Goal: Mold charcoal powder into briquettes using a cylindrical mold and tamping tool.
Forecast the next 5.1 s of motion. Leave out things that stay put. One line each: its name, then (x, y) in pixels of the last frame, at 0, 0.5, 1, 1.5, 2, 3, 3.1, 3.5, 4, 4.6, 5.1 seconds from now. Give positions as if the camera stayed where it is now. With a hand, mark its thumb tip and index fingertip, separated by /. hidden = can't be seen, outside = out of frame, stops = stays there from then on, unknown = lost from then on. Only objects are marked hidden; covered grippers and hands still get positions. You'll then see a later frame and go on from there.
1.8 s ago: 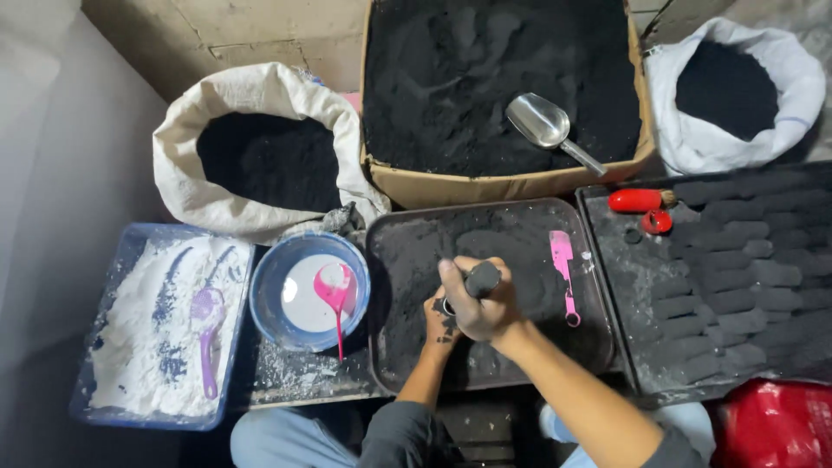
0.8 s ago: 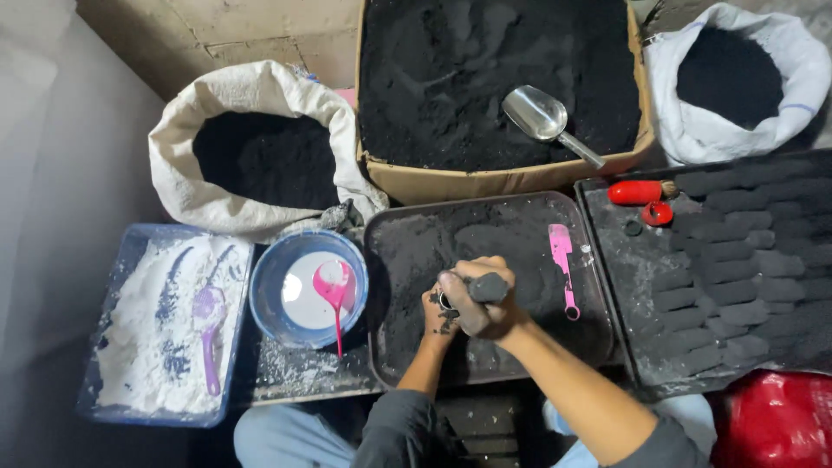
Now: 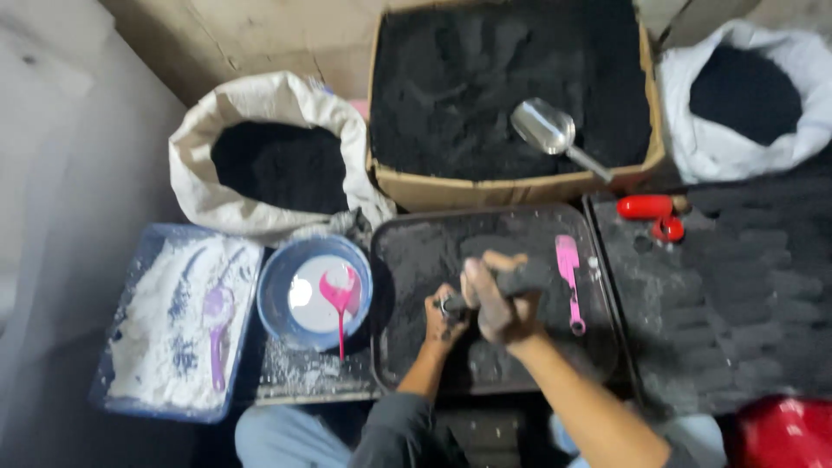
silver cylindrical metal mold: (451, 307) hidden hidden hidden hidden hidden hidden (445, 309) (448, 311) (455, 305) (483, 306)
long dark tamping rod: (489, 299) (449, 291) (464, 298) (438, 290) (463, 293) (462, 269) (461, 267) (474, 284) (469, 293) (518, 386) (515, 411)
left hand: (469, 319)/(456, 304) (472, 275)/(467, 287) (456, 273)/(465, 292) (401, 278)/(439, 296) (452, 274)/(465, 288) (424, 278)/(425, 292) (427, 277)/(428, 291) (449, 278)/(450, 291) (459, 317)/(439, 296) (466, 306)/(470, 310) (484, 296)/(488, 300)
right hand: (467, 259)/(480, 304) (414, 290)/(432, 311) (438, 274)/(455, 308) (436, 293)/(453, 320) (438, 285)/(450, 303) (433, 256)/(451, 287) (431, 256)/(447, 285) (443, 268)/(458, 305) (440, 284)/(458, 304) (547, 433)/(533, 394) (534, 461)/(529, 434)

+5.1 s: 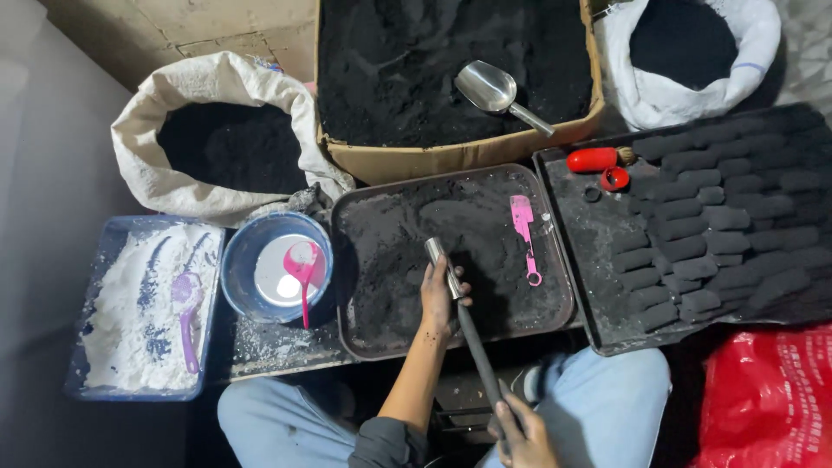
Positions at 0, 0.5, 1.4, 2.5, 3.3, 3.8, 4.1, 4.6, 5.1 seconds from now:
silver cylindrical metal mold: (443, 266) (451, 268) (454, 270) (452, 273) (456, 276) (455, 276) (454, 276) (462, 290) (380, 264)
left hand: (443, 256)/(448, 261) (452, 262)/(454, 268) (456, 265)/(458, 268) (456, 268)/(458, 270) (461, 271)/(461, 277) (459, 271)/(460, 277) (459, 272)/(460, 278) (467, 283)/(467, 291) (382, 257)/(384, 261)
right hand: (501, 407)/(497, 384) (492, 405)/(486, 383) (485, 404)/(485, 384) (482, 403)/(480, 383) (481, 396)/(476, 377) (478, 391)/(472, 374) (477, 390)/(469, 374) (479, 382)/(475, 366) unknown

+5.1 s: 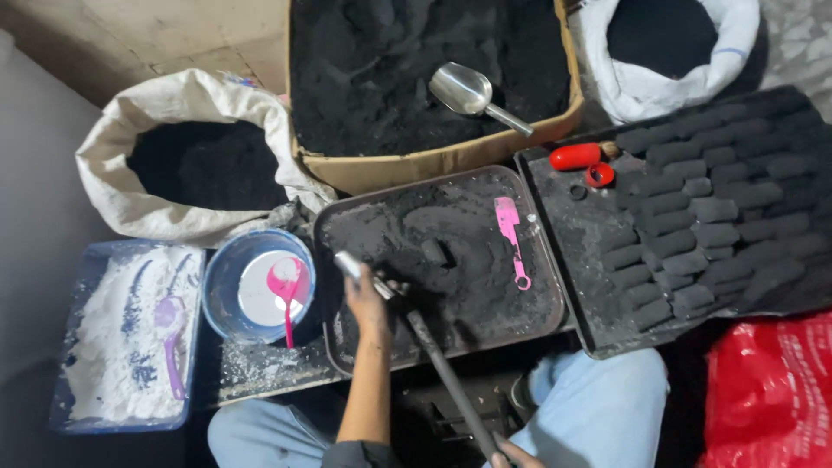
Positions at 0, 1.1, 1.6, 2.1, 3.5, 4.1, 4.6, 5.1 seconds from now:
black charcoal briquette: (435, 252) (433, 250) (443, 253) (600, 244) (603, 223) (605, 225) stops
left hand: (365, 267)/(368, 271) (374, 293)/(352, 282) stops

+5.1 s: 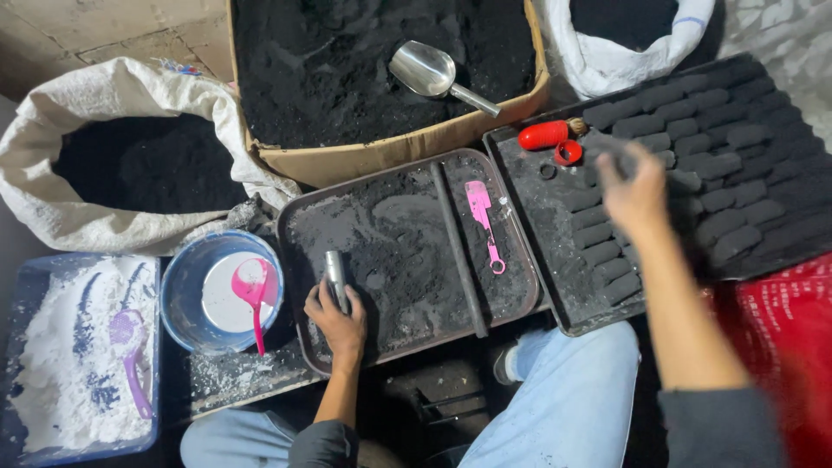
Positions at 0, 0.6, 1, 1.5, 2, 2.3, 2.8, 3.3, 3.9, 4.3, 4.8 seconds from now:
silver cylindrical metal mold: (337, 279) (319, 286) (310, 287) (307, 288) (309, 288) (314, 283) (313, 276) (402, 202) (411, 213) stops
left hand: (346, 289)/(324, 278) (336, 295)/(310, 283) (329, 296)/(302, 286) (324, 299)/(301, 288) (325, 296)/(305, 284) (329, 295)/(310, 283) (329, 291)/(308, 279) (361, 295)/(331, 280) (347, 269)/(355, 243) (317, 292)/(317, 269) (329, 290)/(330, 270)
right hand: (588, 160)/(591, 153) (385, 295)/(418, 248) (377, 215)/(393, 186) (350, 232)/(352, 202) (374, 318)/(366, 270) (354, 314)/(338, 295) (381, 296)/(373, 270) (394, 212)/(405, 183) (369, 281)/(366, 260) (358, 309)/(348, 287) (360, 271)/(368, 263)

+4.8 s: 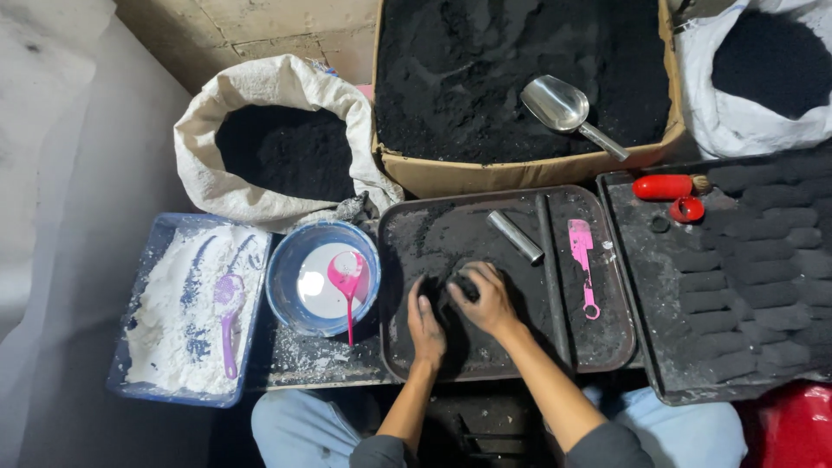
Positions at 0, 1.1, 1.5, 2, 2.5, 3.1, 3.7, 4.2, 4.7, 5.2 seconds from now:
left hand: (421, 297)/(422, 278) (458, 276)/(449, 255) (420, 283)/(422, 260) (416, 294)/(425, 274) (451, 285)/(452, 262) (476, 303)/(471, 275) (452, 315)/(457, 290) (440, 301)/(433, 280) (425, 315)/(423, 310) (443, 300)/(442, 281)
right hand: (453, 285)/(461, 278) (468, 283)/(477, 260) (449, 324)/(444, 299) (443, 300)/(450, 301) (501, 280)/(496, 272) (523, 273)/(517, 277) (515, 304)/(514, 294) (471, 291)/(467, 288) (486, 282)/(485, 275) (489, 292)/(494, 287)

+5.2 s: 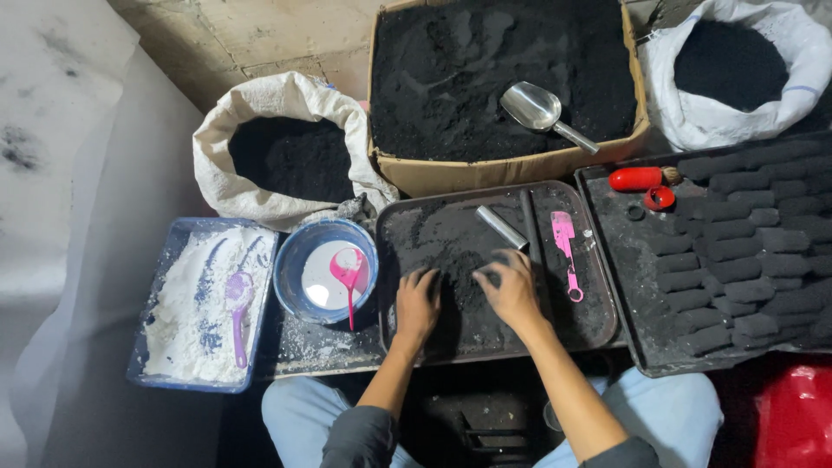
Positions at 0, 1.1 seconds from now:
left hand: (437, 288)/(436, 270) (449, 275)/(445, 266)
right hand: (479, 276)/(483, 272) (568, 297)/(565, 280)

